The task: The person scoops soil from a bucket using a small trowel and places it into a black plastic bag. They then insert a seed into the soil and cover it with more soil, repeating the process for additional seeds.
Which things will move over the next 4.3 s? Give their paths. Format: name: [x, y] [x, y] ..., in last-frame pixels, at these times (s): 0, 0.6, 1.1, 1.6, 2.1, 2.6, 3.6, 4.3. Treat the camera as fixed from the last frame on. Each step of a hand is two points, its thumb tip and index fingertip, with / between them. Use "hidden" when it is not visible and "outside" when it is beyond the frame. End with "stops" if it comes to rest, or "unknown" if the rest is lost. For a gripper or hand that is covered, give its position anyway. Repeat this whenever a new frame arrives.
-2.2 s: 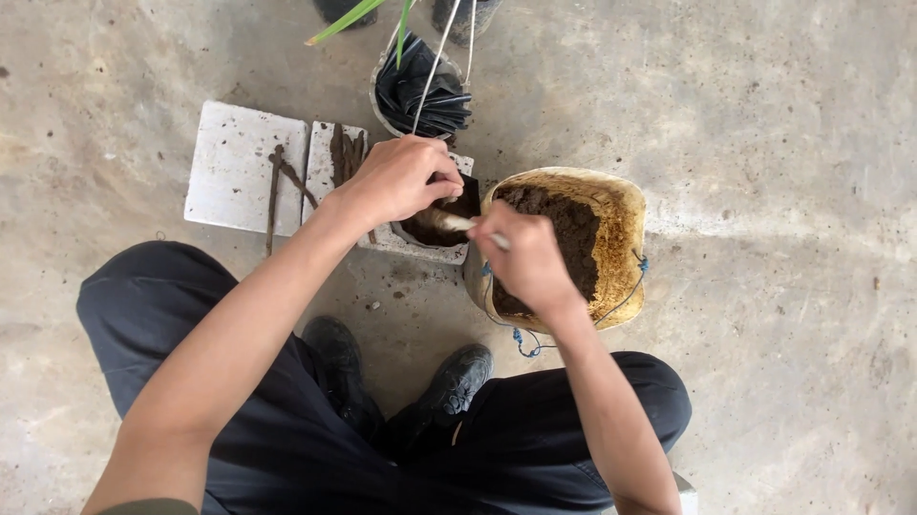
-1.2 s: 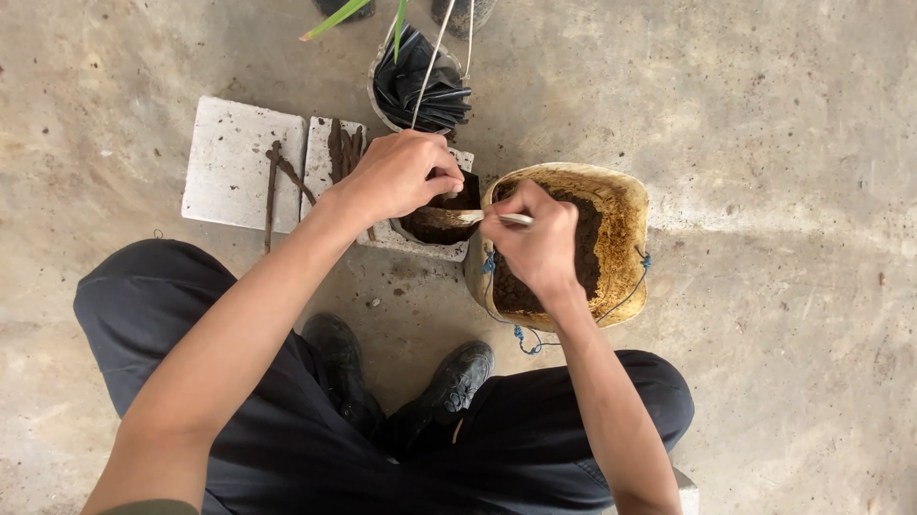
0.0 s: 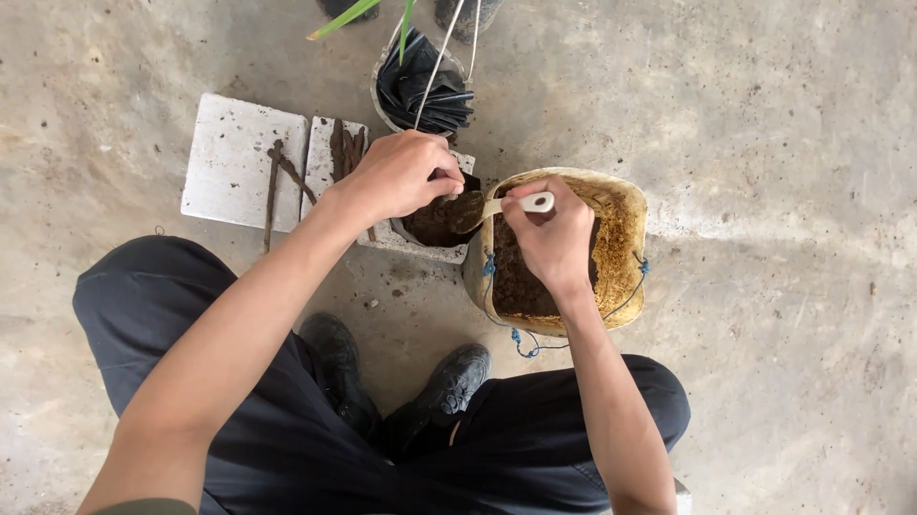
small white plastic trowel: [496, 206] [476, 213] [486, 185] [459, 175] [462, 175] [440, 185] [453, 165] [426, 173]
left hand: [454, 186]/[447, 197] [449, 183]/[446, 191] [441, 153]/[442, 151] [403, 181]/[392, 195] [400, 179]/[387, 199] [395, 173]/[381, 191] [366, 190]/[359, 203] [334, 231]/[322, 232]
right hand: [510, 205]/[516, 198] [481, 208]/[492, 211] [500, 187]/[500, 177] [470, 175]/[468, 164] [466, 179]/[467, 169] [441, 185]/[440, 175] [450, 167]/[451, 166] [436, 179]/[424, 182]

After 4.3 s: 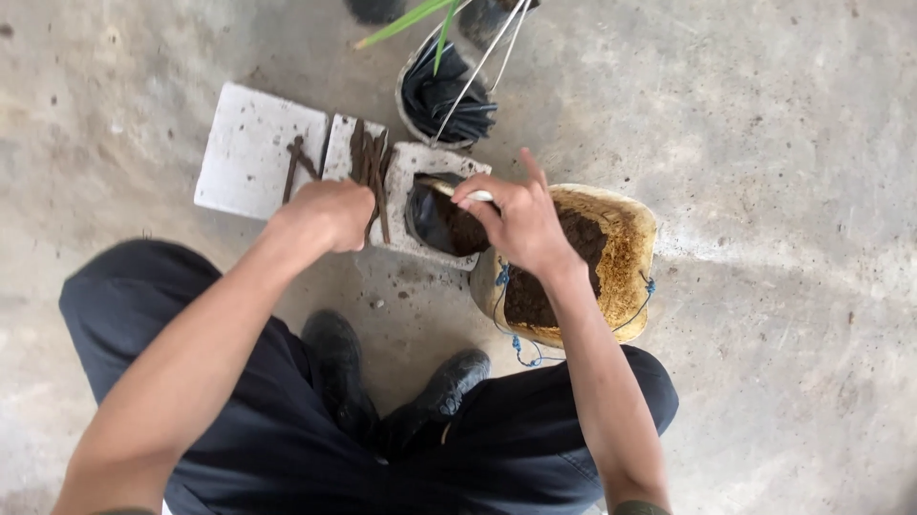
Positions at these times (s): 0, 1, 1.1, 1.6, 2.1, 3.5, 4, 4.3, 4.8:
small white plastic trowel: [457, 192] [470, 236] [465, 245] [477, 257] [484, 252] [515, 221] [486, 209] [561, 213] [604, 321]
left hand: [353, 239]/[341, 239] [423, 216]/[410, 224] [425, 213]/[412, 222] [420, 202]/[411, 213] [418, 197]/[408, 213] [384, 201]/[390, 212] [352, 234]/[347, 248] [353, 233]/[348, 250] [403, 294]/[408, 300]
right hand: [466, 198]/[454, 200] [470, 246]/[475, 243] [463, 257]/[462, 254] [488, 272]/[491, 266] [500, 262]/[509, 250] [543, 219]/[530, 209] [501, 217]/[493, 210] [606, 221]/[607, 212] [603, 342]/[598, 336]

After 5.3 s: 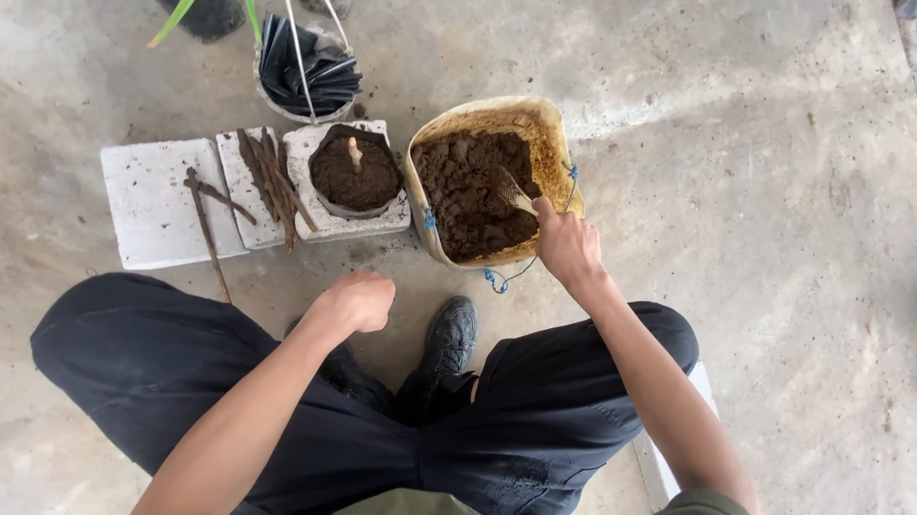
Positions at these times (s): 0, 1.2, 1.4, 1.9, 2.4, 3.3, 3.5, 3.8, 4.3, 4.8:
small white plastic trowel: [529, 206] [519, 174] [508, 185] [490, 193] [480, 197] [472, 196] [465, 191] [469, 187] [469, 189] [472, 194]
left hand: [371, 306]/[372, 316] [391, 309]/[375, 315] [376, 296]/[373, 305] [373, 294]/[384, 294] [373, 302]/[383, 296] [376, 321]/[373, 301] stops
right hand: [545, 226]/[535, 210] [528, 177]/[534, 173] [513, 195]/[517, 197] [492, 199]/[487, 208] [486, 202]/[479, 213] [478, 199]/[471, 207] [471, 191]/[472, 193] [472, 180]/[471, 186] [478, 192]/[475, 188] [476, 201]/[470, 200]

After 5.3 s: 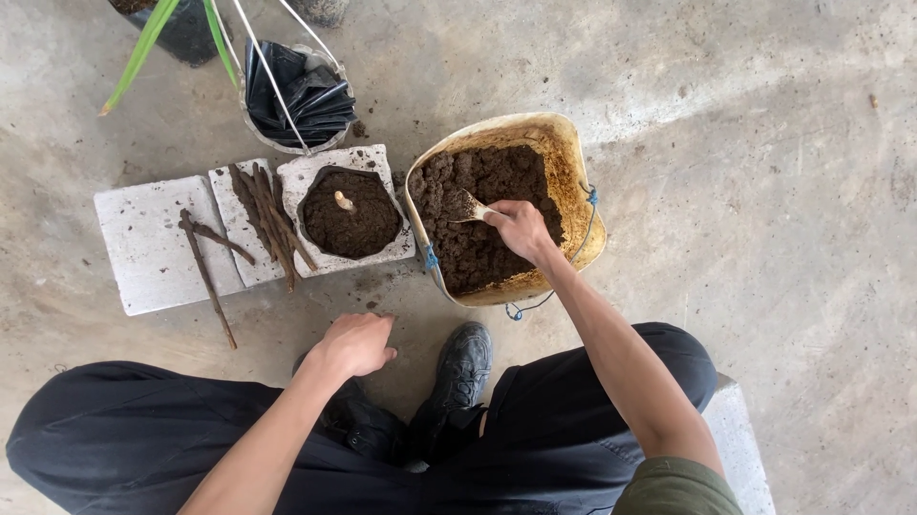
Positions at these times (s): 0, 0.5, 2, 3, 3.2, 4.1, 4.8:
small white plastic trowel: [481, 212] [492, 205] [521, 192] [452, 218] [430, 221] [385, 203] [394, 182]
right hand: [490, 219]/[482, 214] [500, 215]/[494, 212] [529, 202]/[525, 198] [471, 224]/[469, 220] [453, 225]/[458, 221] [378, 198]/[390, 185] [385, 186]/[382, 183]

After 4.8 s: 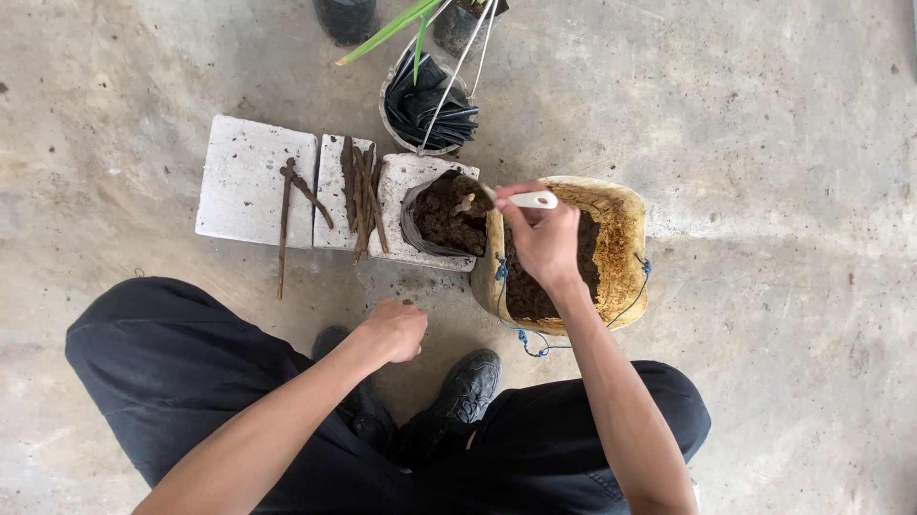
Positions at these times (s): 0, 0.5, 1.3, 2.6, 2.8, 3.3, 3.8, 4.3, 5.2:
small white plastic trowel: [507, 199] [509, 210] [492, 223] [523, 209] [487, 233] [502, 221] [502, 223] [487, 228] [491, 203]
left hand: [413, 351]/[411, 331] [444, 256]/[444, 245] [437, 254]/[441, 259] [435, 254]/[440, 259] [433, 255]/[441, 259] [429, 256]/[439, 258] [429, 257]/[441, 258] [430, 256]/[443, 254] [432, 287]/[414, 299]
right hand: [498, 199]/[497, 196] [495, 209]/[512, 204] [479, 219]/[496, 215] [511, 206]/[528, 204] [471, 230]/[487, 224] [487, 220]/[500, 214] [487, 222]/[510, 215] [475, 227]/[490, 217] [476, 206]/[480, 201]

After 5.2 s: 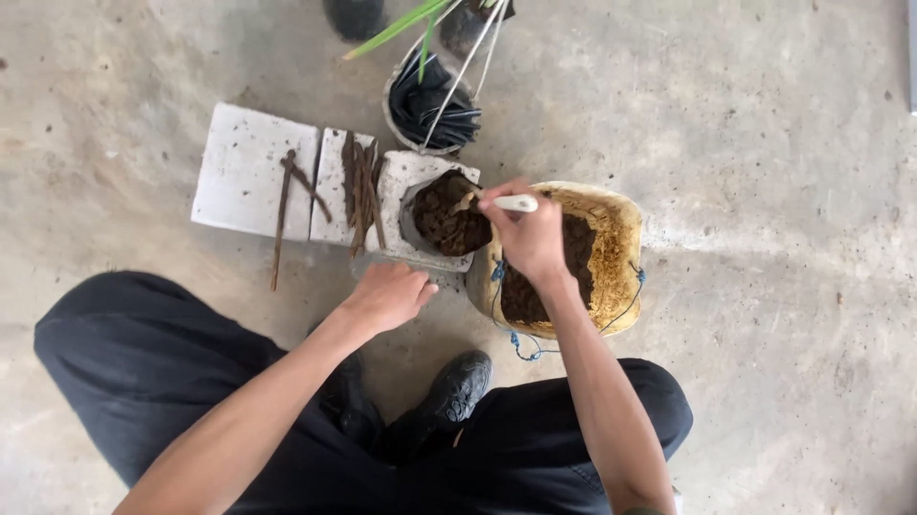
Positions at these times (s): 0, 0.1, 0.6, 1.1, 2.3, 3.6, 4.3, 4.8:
small white plastic trowel: [494, 203] [495, 203] [487, 235] [505, 234] hidden [538, 250] [538, 239] [531, 236]
left hand: [430, 284]/[411, 296] [402, 299]/[390, 313] [400, 310]/[395, 320] [394, 314]/[388, 324] [419, 315]/[417, 322] [412, 319]/[411, 326] [401, 319]/[412, 313] [399, 315]/[403, 312]
right hand: [479, 205]/[483, 201] [488, 203]/[491, 196] [478, 233]/[487, 245] [494, 237]/[502, 233] [577, 264]/[577, 269] [549, 259]/[537, 258] [547, 246]/[541, 235] [541, 244]/[536, 236]

